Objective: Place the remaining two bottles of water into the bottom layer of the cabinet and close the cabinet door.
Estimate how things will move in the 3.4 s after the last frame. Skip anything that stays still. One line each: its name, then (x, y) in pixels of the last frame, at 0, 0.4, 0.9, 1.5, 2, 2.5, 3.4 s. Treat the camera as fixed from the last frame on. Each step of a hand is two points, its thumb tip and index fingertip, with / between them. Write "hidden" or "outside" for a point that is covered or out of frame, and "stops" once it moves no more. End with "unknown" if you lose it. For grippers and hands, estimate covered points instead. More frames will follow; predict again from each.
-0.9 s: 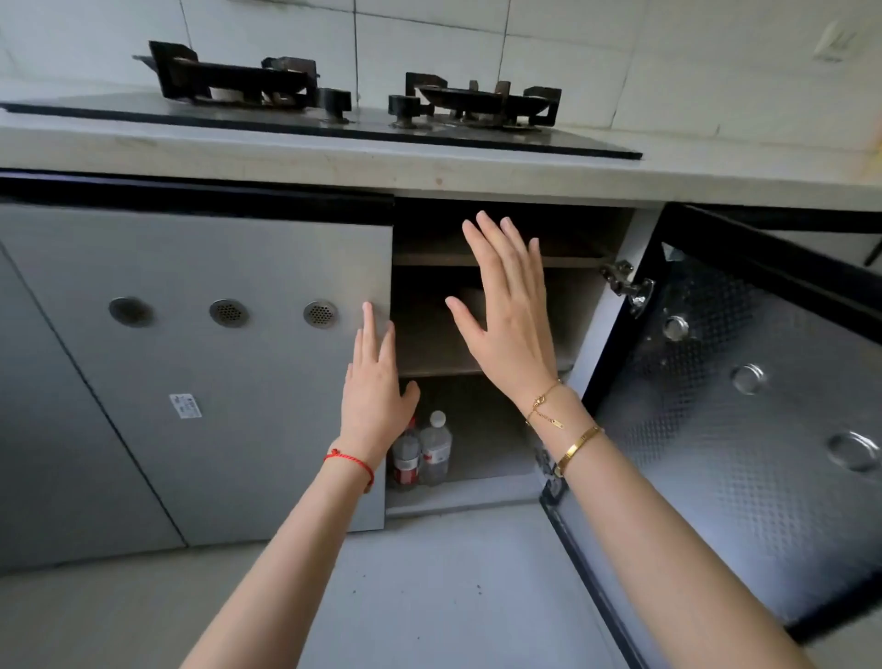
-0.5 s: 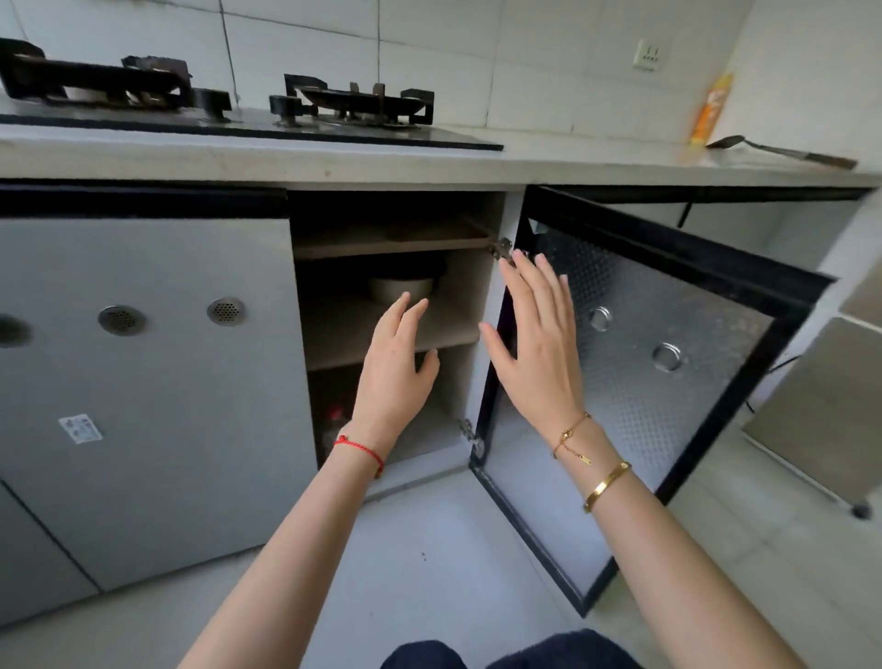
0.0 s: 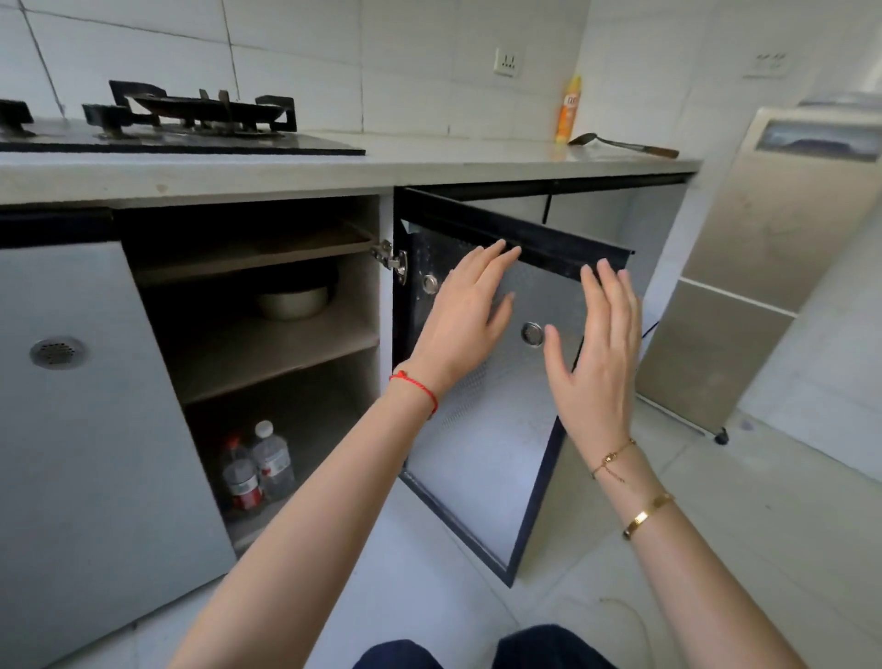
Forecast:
grey cabinet door with black trim: (489, 386) (500, 379) (484, 391) (410, 411) (332, 399) (313, 363) (319, 339)
left hand: (509, 297)/(512, 251) (578, 260)/(581, 226) (560, 268)/(565, 235) (413, 280)/(423, 239) (244, 337)/(217, 278) (154, 328)/(115, 278) (116, 330)/(64, 268)
right hand: (560, 320)/(595, 268) (608, 306)/(658, 258) (572, 318)/(617, 266) (439, 332)/(450, 270) (237, 311)/(235, 247) (154, 284)/(141, 216) (132, 268)/(121, 202)

